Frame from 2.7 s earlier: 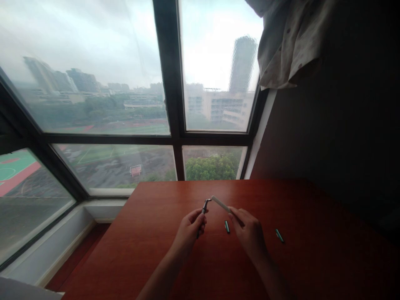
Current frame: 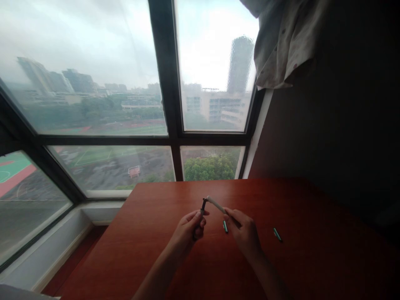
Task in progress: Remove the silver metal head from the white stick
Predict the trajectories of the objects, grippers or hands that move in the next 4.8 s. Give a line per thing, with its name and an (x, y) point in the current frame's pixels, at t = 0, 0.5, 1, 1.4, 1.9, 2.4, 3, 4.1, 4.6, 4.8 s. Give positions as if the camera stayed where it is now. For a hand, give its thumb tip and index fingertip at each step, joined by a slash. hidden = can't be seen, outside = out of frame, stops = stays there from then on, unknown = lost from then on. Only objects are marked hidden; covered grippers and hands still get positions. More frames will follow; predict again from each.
left hand: (203, 213)/(207, 214) (204, 214)/(209, 216) (206, 215)/(210, 217) (204, 215)/(208, 216) (203, 214)/(207, 216) (204, 214)/(208, 214) (200, 212)/(203, 211) (199, 211)/(202, 208) stops

